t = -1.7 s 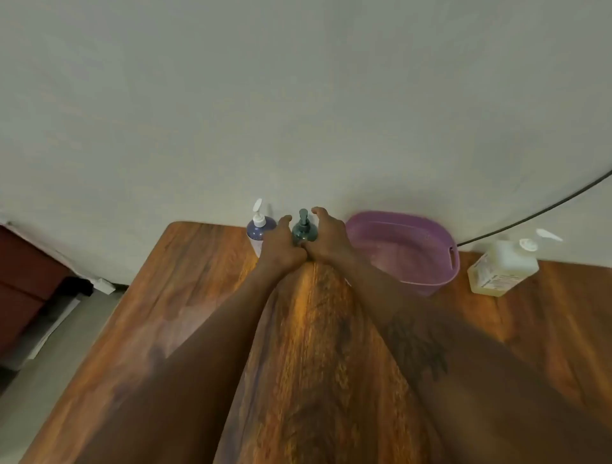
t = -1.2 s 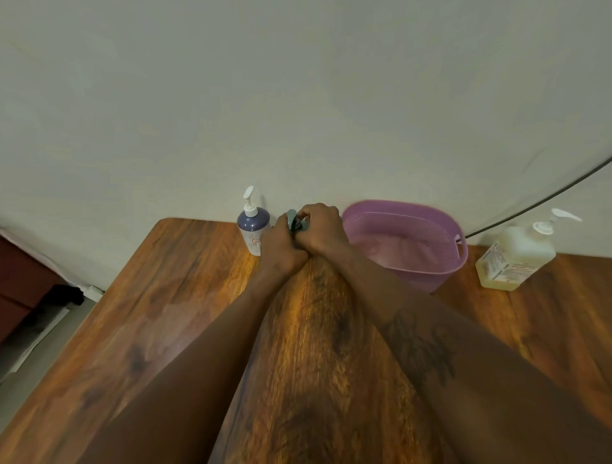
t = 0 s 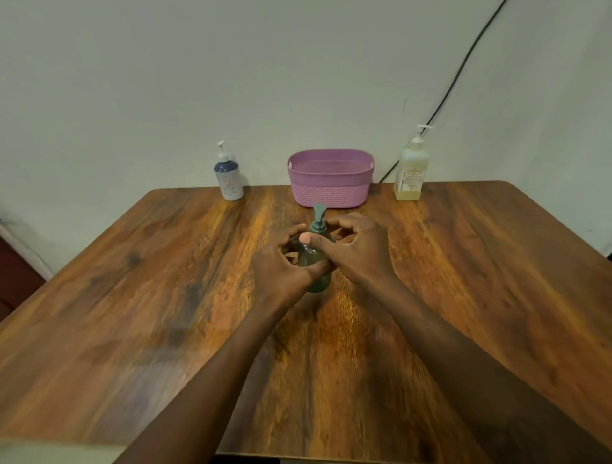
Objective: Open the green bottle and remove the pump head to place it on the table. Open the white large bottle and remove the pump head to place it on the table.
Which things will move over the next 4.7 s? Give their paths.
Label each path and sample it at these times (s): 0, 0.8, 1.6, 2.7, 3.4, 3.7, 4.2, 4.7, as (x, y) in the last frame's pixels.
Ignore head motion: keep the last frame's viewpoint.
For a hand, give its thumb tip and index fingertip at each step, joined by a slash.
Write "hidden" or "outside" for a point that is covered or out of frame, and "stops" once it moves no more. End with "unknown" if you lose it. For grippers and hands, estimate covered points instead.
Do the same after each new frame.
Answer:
green translucent bottle: (315, 263) (314, 282) (305, 279) (277, 293) (257, 296) stops
green pump head with yellow tube: (318, 222) (321, 238) (311, 240) (305, 238) (300, 275) (296, 321) (298, 326) (317, 349)
left hand: (335, 262)/(309, 227) (331, 276)/(309, 244) (322, 274)/(294, 241) (287, 302)/(269, 258) (261, 306)/(245, 263) (268, 320)/(248, 275) (264, 306)/(236, 249) (358, 217)/(328, 167)
right hand: (308, 236)/(320, 223) (315, 245)/(310, 235) (303, 250)/(315, 233) (320, 241)/(317, 214) (308, 279)/(300, 256) (316, 318)/(292, 310) (316, 319)/(289, 312) (351, 234)/(367, 196)

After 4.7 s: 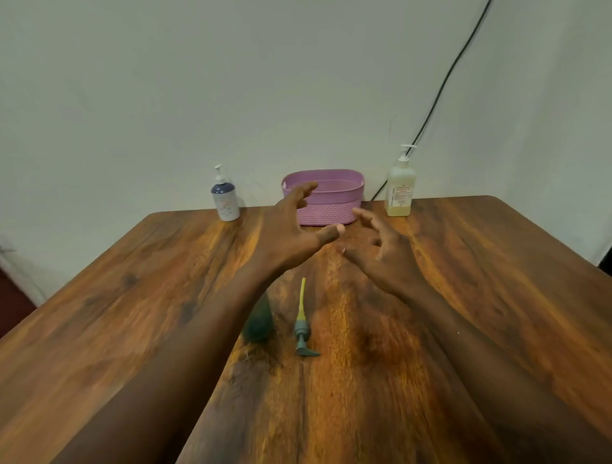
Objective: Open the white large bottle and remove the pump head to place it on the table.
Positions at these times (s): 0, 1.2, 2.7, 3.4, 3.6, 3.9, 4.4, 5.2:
large white rectangular bottle: (401, 190) (402, 194) (387, 320) (371, 310) (371, 311) (365, 309) (365, 307) (362, 305)
white pump head with tube: (404, 158) (407, 160) (393, 247) (378, 243) (375, 242) (370, 244) (369, 243) (371, 252)
left hand: (344, 225)/(316, 181) (401, 206)/(390, 187) (399, 330)/(380, 270) (389, 320)/(360, 259) (386, 319)/(359, 259) (384, 318)/(357, 257) (379, 310)/(352, 255) (373, 311)/(355, 262)
right hand: (339, 243)/(354, 208) (399, 195)/(409, 185) (393, 251)/(381, 256) (358, 265)/(371, 239) (370, 255)/(363, 232) (359, 263)/(372, 232) (353, 260)/(376, 237) (346, 271)/(361, 249)

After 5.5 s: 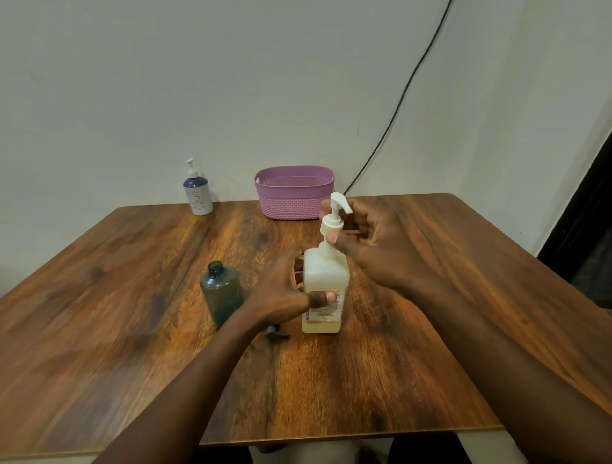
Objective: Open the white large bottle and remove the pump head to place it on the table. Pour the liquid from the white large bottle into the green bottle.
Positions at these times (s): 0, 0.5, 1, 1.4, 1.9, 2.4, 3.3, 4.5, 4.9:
green translucent bottle: (222, 294) (222, 294) (222, 294) (222, 294) (222, 294) (222, 294) (220, 294) (263, 279) (264, 280)
large white rectangular bottle: (324, 289) (316, 285) (316, 284) (315, 285) (317, 278) (318, 279) (317, 280) (317, 236) (319, 237)
white pump head with tube: (333, 222) (361, 180) (401, 181) (411, 225) (359, 303) (357, 308) (306, 320) stops
left hand: (332, 294)/(318, 251) (321, 289)/(304, 248) (320, 288)/(303, 246) (321, 290)/(306, 246) (322, 286)/(308, 239) (321, 287)/(307, 240) (242, 299)/(216, 263) (295, 286)/(265, 233) (296, 287)/(266, 233)
right hand: (330, 235)/(329, 200) (366, 200)/(364, 170) (391, 200)/(389, 169) (381, 233)/(375, 212) (374, 310)/(347, 310) (373, 315)/(345, 311) (305, 284)/(319, 245) (307, 253)/(317, 202) (316, 254)/(319, 202)

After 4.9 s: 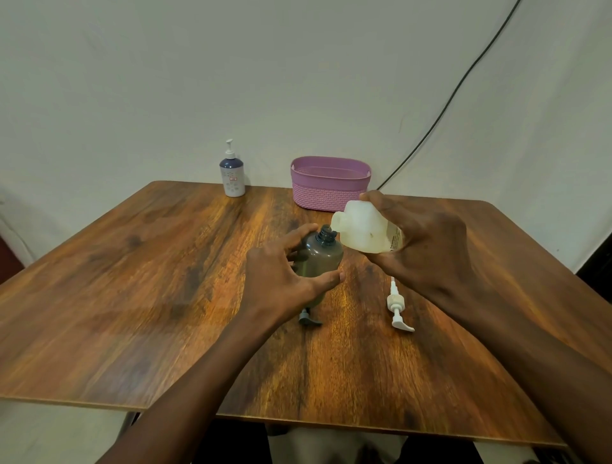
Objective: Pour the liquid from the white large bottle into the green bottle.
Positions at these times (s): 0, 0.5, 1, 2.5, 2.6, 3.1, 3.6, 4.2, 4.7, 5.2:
green translucent bottle: (318, 263) (317, 266) (317, 268) (317, 271) stops
large white rectangular bottle: (371, 228) (373, 225) (374, 222) (377, 219) stops
left hand: (346, 274)/(316, 218) (346, 278)/(317, 223) (344, 281)/(317, 227) (344, 283)/(316, 231) stops
right hand: (366, 245)/(375, 192) (369, 241)/(376, 191) (369, 240)/(376, 188) (373, 238)/(379, 185) stops

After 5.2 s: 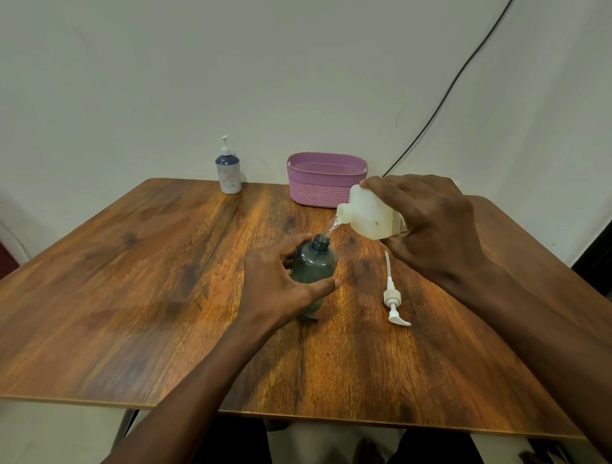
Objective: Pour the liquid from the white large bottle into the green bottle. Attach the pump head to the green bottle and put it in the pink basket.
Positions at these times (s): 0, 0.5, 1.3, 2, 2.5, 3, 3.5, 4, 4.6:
green translucent bottle: (313, 272) (313, 272) (315, 270) (316, 271) (312, 273) (294, 271) (291, 269) (254, 277) (258, 280)
green pump head with yellow tube: (306, 319) (306, 319) (306, 319) (306, 319) (306, 319) (306, 319) (306, 319) (296, 302) (293, 214)
large white rectangular bottle: (374, 211) (375, 209) (376, 206) (376, 206) (368, 225) (352, 251) (345, 266) stops
left hand: (340, 282)/(311, 229) (341, 280)/(311, 228) (343, 278)/(314, 226) (344, 280)/(315, 228) (340, 279)/(311, 230) (320, 277)/(292, 231) (314, 272)/(287, 229) (279, 281)/(251, 239) (283, 286)/(258, 244)
right hand: (372, 231)/(376, 179) (372, 229)/(378, 176) (377, 224)/(381, 171) (376, 225)/(379, 173) (350, 244)/(367, 192) (344, 252)/(355, 213) (338, 242)/(358, 198) (304, 305)/(284, 303) (299, 222)/(304, 202)

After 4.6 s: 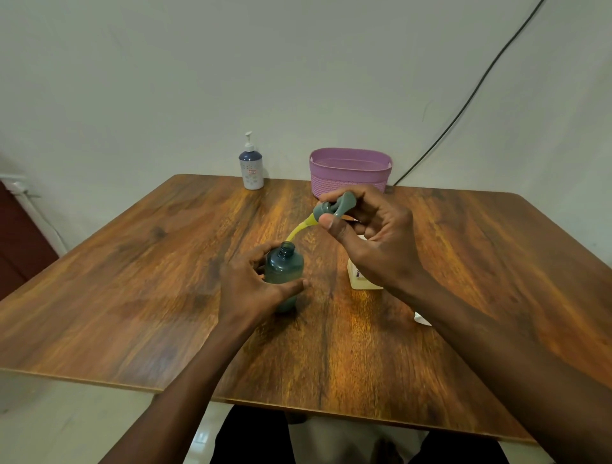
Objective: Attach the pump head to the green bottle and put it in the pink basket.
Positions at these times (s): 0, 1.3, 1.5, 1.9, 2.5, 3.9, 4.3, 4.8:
green translucent bottle: (283, 276) (317, 261) (321, 260) (328, 251) (331, 253) (344, 176) (338, 130) (333, 156)
green pump head with yellow tube: (324, 210) (326, 206) (333, 204) (343, 195) (342, 195) (359, 109) (342, 82) (337, 120)
left hand: (308, 282)/(283, 239) (346, 264)/(323, 215) (353, 265)/(328, 214) (361, 253)/(334, 199) (363, 259)/(335, 202) (370, 167)/(352, 139) (345, 124)/(336, 112) (338, 144)/(331, 134)
right hand: (326, 219)/(332, 198) (317, 229)/(320, 189) (315, 229)/(327, 198) (329, 217)/(341, 171) (334, 215)/(335, 189) (335, 132)/(348, 128) (331, 101)/(338, 101) (327, 135)/(336, 131)

